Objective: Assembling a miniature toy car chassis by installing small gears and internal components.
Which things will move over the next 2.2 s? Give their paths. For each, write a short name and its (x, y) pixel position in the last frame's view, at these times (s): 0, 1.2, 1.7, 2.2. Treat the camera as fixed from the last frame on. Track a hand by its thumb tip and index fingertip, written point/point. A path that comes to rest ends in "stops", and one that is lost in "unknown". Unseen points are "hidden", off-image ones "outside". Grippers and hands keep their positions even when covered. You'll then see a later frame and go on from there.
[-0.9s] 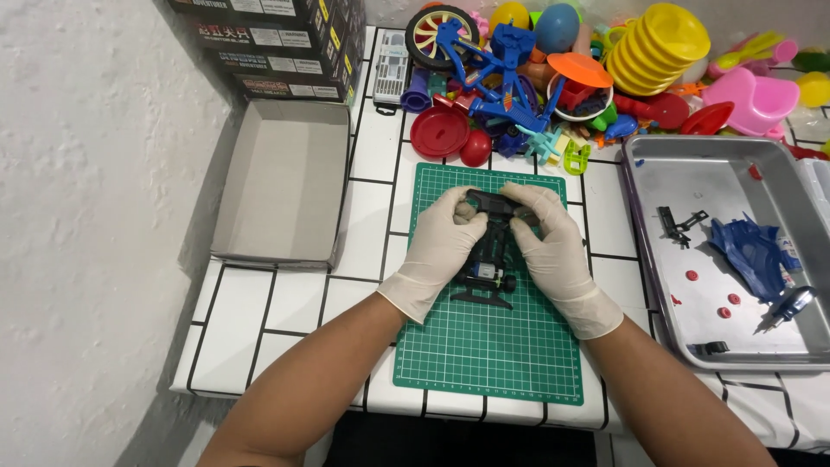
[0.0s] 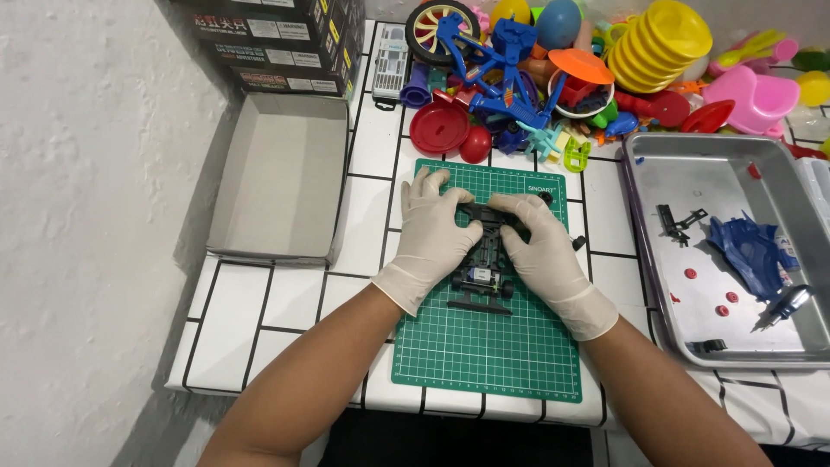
right hand: (505, 229)/(491, 201) (517, 224)/(504, 188) (501, 230)/(482, 210) (492, 233)/(480, 215)

